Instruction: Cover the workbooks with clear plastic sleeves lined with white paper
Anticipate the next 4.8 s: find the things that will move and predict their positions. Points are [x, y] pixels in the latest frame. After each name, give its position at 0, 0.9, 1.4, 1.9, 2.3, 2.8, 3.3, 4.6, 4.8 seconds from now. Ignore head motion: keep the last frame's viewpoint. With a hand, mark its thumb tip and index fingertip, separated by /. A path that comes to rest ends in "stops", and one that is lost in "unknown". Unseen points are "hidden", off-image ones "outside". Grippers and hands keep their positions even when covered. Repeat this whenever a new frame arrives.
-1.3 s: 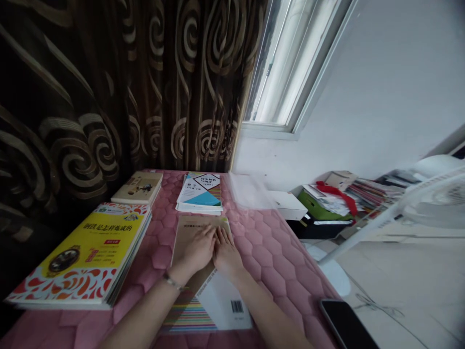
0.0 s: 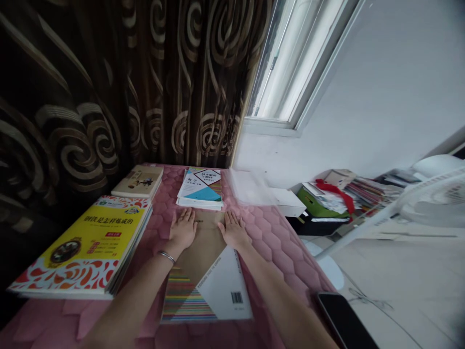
white and tan Chinese workbook: [206, 255] [206, 255] [206, 255] [204, 256] [187, 254] [199, 259] [206, 257] [211, 255] [211, 255]
left hand: [196, 223]/[196, 213] [189, 284]/[195, 257] [176, 273]/[179, 253] [184, 254]/[179, 258] [191, 224]/[183, 231] [230, 255]/[230, 246] [170, 237]/[171, 230] [198, 231]/[195, 218] [204, 227]/[202, 215]
right hand: [220, 222]/[226, 213] [197, 288]/[199, 260] [220, 288]/[222, 263] [219, 287]/[221, 263] [205, 225]/[192, 217] [232, 231]/[218, 244] [230, 232]/[226, 238] [237, 236]/[238, 230] [214, 221]/[214, 214]

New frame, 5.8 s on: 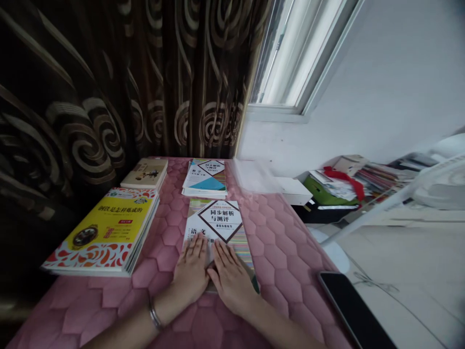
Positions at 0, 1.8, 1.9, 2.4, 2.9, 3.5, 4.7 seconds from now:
white and tan Chinese workbook: [217, 238] [216, 235] [216, 236] [215, 235] [215, 237] [214, 214] [214, 214]
left hand: [208, 262]/[208, 240] [185, 229]/[189, 221] [189, 238]/[196, 234] [199, 289]/[203, 275] [182, 247]/[188, 246] [185, 223]/[190, 224] [190, 251]/[191, 246]
right hand: [210, 266]/[211, 243] [239, 225]/[240, 228] [240, 230]/[240, 229] [225, 267]/[222, 260] [239, 223]/[235, 228] [234, 210]/[234, 211] [223, 252]/[224, 252]

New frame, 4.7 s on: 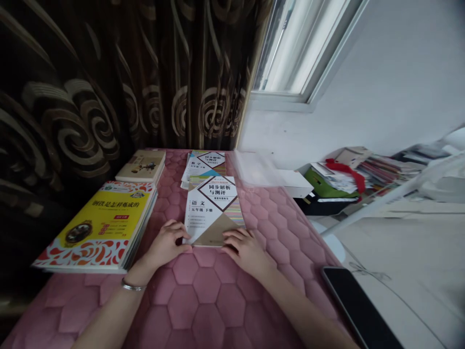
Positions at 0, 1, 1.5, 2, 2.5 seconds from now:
left hand: [189, 247]/[189, 241] [179, 246]/[185, 246] [205, 250]/[208, 247] [189, 245]/[191, 243] [184, 247]/[187, 239]
right hand: [223, 247]/[224, 247] [251, 245]/[243, 245] [210, 251]/[212, 245] [233, 245]/[231, 243] [248, 245]/[238, 242]

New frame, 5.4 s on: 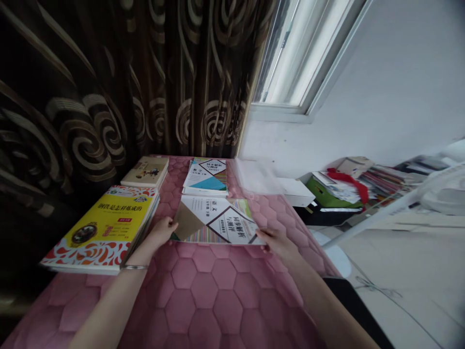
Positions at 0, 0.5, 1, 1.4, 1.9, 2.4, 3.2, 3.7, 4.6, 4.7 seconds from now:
white and tan Chinese workbook: [216, 219] [216, 220] [215, 220] [216, 220] [216, 220] [215, 221] [216, 221] [215, 220] [214, 224] [214, 229]
left hand: [177, 223]/[177, 226] [177, 226]/[171, 223] [187, 241]/[189, 237] [200, 245]/[199, 246] [174, 241]/[178, 238] [169, 241]/[177, 237] [197, 250]/[198, 244] [184, 243]/[190, 241] [214, 250]/[214, 248] [208, 254]/[210, 249]
right hand: [255, 230]/[254, 236] [257, 234]/[252, 228] [247, 240]/[241, 240] [207, 247]/[211, 245] [252, 248]/[251, 245] [260, 250]/[252, 244] [233, 253]/[234, 244] [242, 248]/[239, 244] [228, 201]/[228, 202] [231, 209]/[232, 210]

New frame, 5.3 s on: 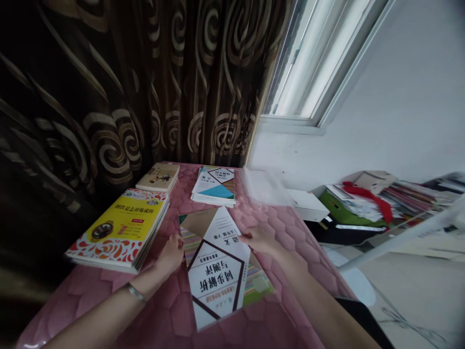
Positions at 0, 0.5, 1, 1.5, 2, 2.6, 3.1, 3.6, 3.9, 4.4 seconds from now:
white and tan Chinese workbook: [216, 255] [219, 243] [218, 224] [218, 220] stops
left hand: [182, 245]/[186, 242] [193, 230]/[194, 230] [196, 211]/[196, 207] [195, 210]/[195, 206] [196, 209]/[201, 205] [202, 231]/[209, 235] [207, 254]/[210, 250] [199, 251]/[201, 249] [190, 250]/[198, 249] [206, 257]/[212, 252]
right hand: [239, 239]/[247, 244] [243, 236]/[245, 241] [241, 223]/[238, 221] [244, 223]/[236, 214] [244, 222]/[237, 213] [242, 220]/[237, 212] [215, 257]/[215, 251] [228, 255]/[223, 253] [246, 253]/[236, 254] [218, 258]/[220, 248]

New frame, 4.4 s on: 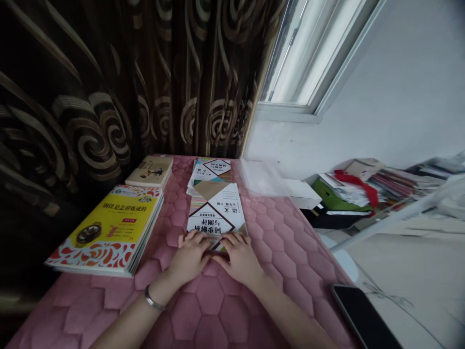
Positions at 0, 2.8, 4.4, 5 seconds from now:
left hand: [205, 254]/[210, 249] [197, 188]/[203, 188] [210, 242]/[212, 239] [210, 240]/[212, 240]

